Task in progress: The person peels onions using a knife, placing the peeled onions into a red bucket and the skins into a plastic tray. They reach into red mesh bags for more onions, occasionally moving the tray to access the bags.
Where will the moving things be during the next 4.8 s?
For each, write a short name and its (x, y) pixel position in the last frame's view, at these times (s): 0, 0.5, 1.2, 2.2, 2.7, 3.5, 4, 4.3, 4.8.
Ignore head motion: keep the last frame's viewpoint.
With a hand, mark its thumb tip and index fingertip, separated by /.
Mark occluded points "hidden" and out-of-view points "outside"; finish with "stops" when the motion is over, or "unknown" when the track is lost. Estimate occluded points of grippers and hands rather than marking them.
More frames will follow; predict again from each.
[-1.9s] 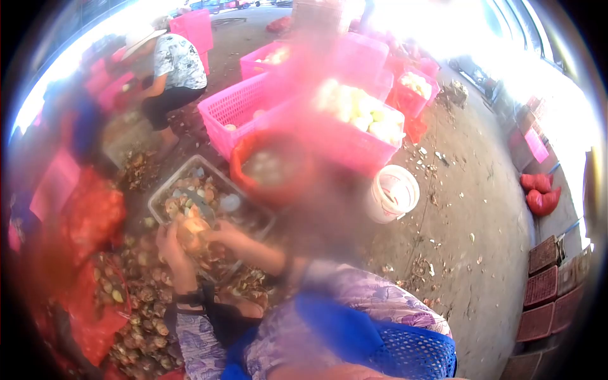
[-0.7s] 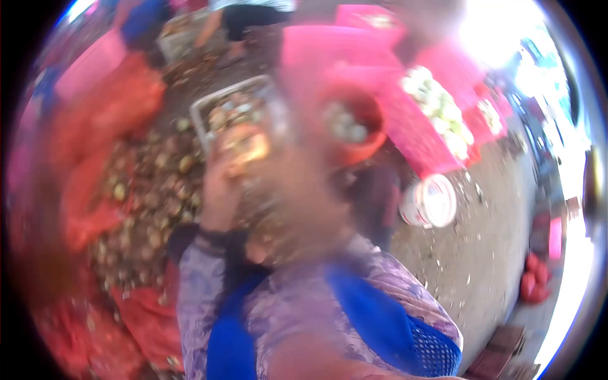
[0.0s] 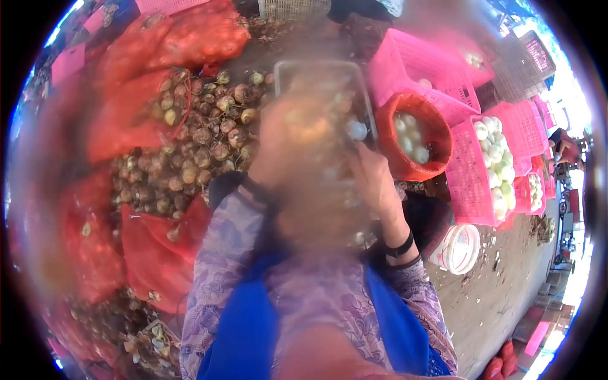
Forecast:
curved knife with black handle: (346, 138) (348, 142) (325, 152) hidden hidden (357, 126) (350, 119) (396, 105) (328, 120)
onion: (309, 123) (309, 132) (313, 118) (309, 125) (321, 121) (293, 92) (313, 103) (310, 101) (295, 97)
left hand: (302, 97)/(322, 94) (306, 103)/(324, 104) (309, 101)/(327, 98) (297, 102)/(318, 103) (328, 137)/(326, 101) (293, 108)/(299, 90) (306, 108)/(318, 102) (306, 118)/(311, 105) (292, 100)/(303, 91)
right hand: (351, 155)/(346, 139) (367, 169)/(355, 151) (324, 194)/(313, 189) (311, 149)/(322, 129) (336, 130)/(343, 108) (339, 145)/(340, 131) (327, 128)/(335, 105) (360, 112)/(363, 106) (334, 127)/(337, 108)

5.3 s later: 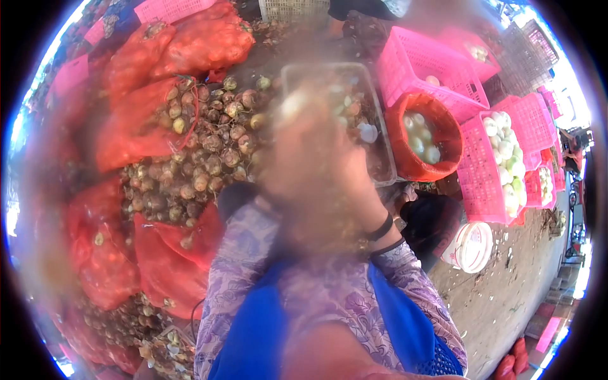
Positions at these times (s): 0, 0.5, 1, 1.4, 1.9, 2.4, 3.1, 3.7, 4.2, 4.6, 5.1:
curved knife with black handle: hidden hidden hidden (370, 124) (353, 132) (356, 113) (352, 104) (359, 111) (346, 117) (354, 116) (363, 115)
onion: (301, 106) (317, 114) (319, 117) (317, 112) (313, 110) (315, 110) (316, 126) (314, 119) (317, 122) (320, 133) (329, 140)
left hand: (308, 109)/(308, 98) (328, 125)/(324, 109) (327, 126)/(327, 114) (319, 117)/(316, 103) (324, 125)/(319, 92) (299, 107)/(321, 99) (288, 121)/(312, 115) (304, 132)/(320, 121) (313, 134)/(323, 108) (317, 127)/(325, 106) (326, 151)/(329, 110)
right hand: (335, 140)/(334, 125) (338, 133)/(336, 124) (344, 142)/(346, 125) (365, 133)/(369, 106) (358, 147)/(355, 119) (350, 147)/(353, 107) (353, 117)/(352, 94) (352, 131)/(362, 105) (342, 132)/(341, 104) (345, 138)/(335, 109) (363, 122)/(363, 107)

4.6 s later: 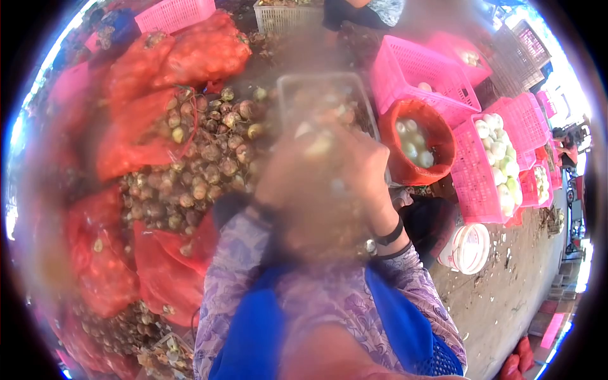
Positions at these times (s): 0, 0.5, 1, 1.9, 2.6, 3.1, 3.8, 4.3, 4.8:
curved knife with black handle: (347, 122) (355, 121) (357, 122) hidden (346, 135) (351, 131) (374, 124) (349, 119) (372, 118)
onion: (314, 139) (323, 145) (326, 140) (321, 138) (327, 147) (338, 151) (326, 146) (324, 136) (327, 145)
left hand: (311, 133)/(319, 114) (320, 155)/(322, 117) (325, 144)/(328, 121) (315, 135)/(324, 119) (331, 153)/(337, 132) (347, 154)/(349, 133) (312, 153)/(310, 117) (339, 153)/(334, 115) (334, 159)/(334, 119)
right hand: (337, 142)/(328, 115) (355, 128)/(355, 113) (354, 125)/(356, 103) (347, 145)/(344, 120) (351, 134)/(342, 133) (347, 145)/(356, 130) (334, 141)/(333, 128) (326, 135)/(339, 126) (351, 129)/(352, 133)

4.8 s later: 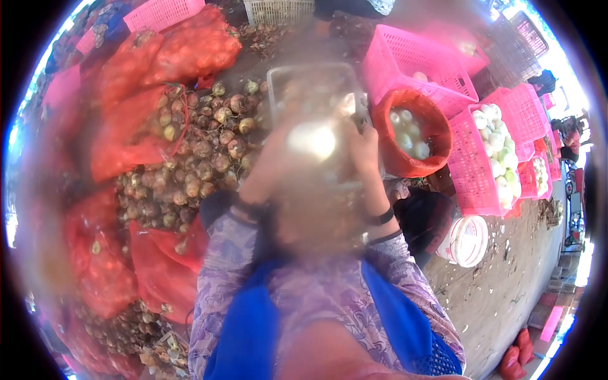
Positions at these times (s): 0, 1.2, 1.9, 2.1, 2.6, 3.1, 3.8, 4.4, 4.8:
curved knife with black handle: (362, 110) (419, 87) (382, 128) (374, 136) (359, 151) (351, 150) (351, 152) (355, 151) (351, 154)
onion: (313, 141) (272, 116) (375, 119) (429, 137) hidden hidden hidden hidden hidden
large piece of onion skin: hidden (361, 94) (335, 116) (330, 121) (319, 131) stops
left hand: (320, 155)/(320, 113) (262, 119)/(267, 106) (371, 104)/(379, 101) (421, 119)/(413, 110) (140, 182)/(142, 174) (211, 208)/(209, 204) (257, 167)/(251, 160) (264, 164)/(255, 153) (225, 170)/(233, 166)
right hand: (339, 122)/(341, 126) (375, 87)/(370, 91) (346, 162)/(352, 153) (350, 168)/(356, 158) (348, 164)/(353, 152) (341, 165)/(344, 155) (339, 165)/(341, 155) (345, 167)/(347, 158) (341, 160)/(343, 150)

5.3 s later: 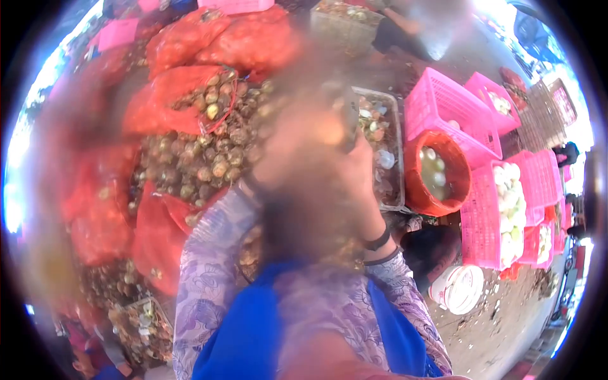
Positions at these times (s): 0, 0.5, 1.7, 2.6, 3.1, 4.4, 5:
curved knife with black handle: (351, 123) (396, 144) (389, 140) (360, 144) (357, 154) (356, 136) (345, 138)
onion: (325, 128) (364, 159) (357, 145) (324, 128) (325, 132) (323, 123) (319, 118)
left hand: (312, 100)/(318, 98) (362, 128)/(363, 125) (348, 125)/(364, 129) (311, 106)/(328, 106) (323, 125)/(330, 114) (331, 112)/(340, 111) (313, 113)/(322, 102)
right hand: (318, 138)/(335, 113) (358, 176)/(365, 157) (360, 149)/(369, 130) (371, 161)/(367, 149) (365, 177)/(361, 165) (333, 148)/(347, 133) (339, 151)/(339, 138)

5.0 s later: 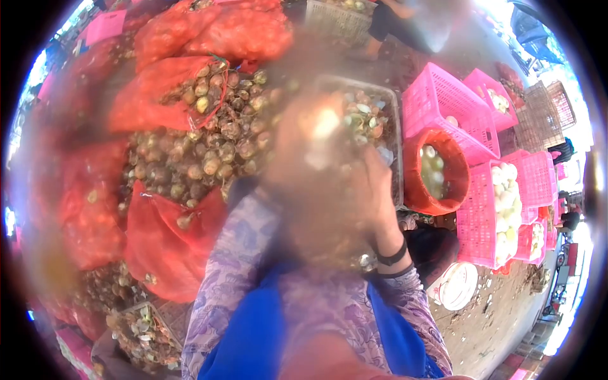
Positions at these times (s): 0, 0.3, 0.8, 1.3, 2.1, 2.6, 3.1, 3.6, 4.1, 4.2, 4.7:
curved knife with black handle: (353, 147) (353, 144) (351, 163) (351, 162) (360, 109) (366, 109) (376, 117) (413, 117) (434, 131) (439, 135) (368, 138)
onion: (321, 119) (324, 121) (331, 128) (332, 128) (328, 125) (330, 124) (328, 123) (355, 123) (346, 117) (336, 110) (344, 110)
left hand: (315, 114)/(325, 101) (328, 117)/(325, 98) (329, 122)/(334, 105) (316, 105)/(335, 106) (323, 111)/(334, 114) (333, 118)/(327, 111) (312, 99)/(323, 92) (369, 145)/(361, 95) (357, 129)/(342, 99) (348, 117)/(339, 94) (337, 110)/(349, 99)
right hand: (346, 161)/(347, 146) (367, 165)/(360, 152) (346, 186)/(345, 177) (360, 186)/(355, 175) (341, 140)/(357, 115) (339, 136)/(344, 126) (356, 136)/(361, 127) (374, 133)/(381, 122) (387, 145)/(394, 140) (391, 148)/(397, 142) (357, 150)/(372, 119)

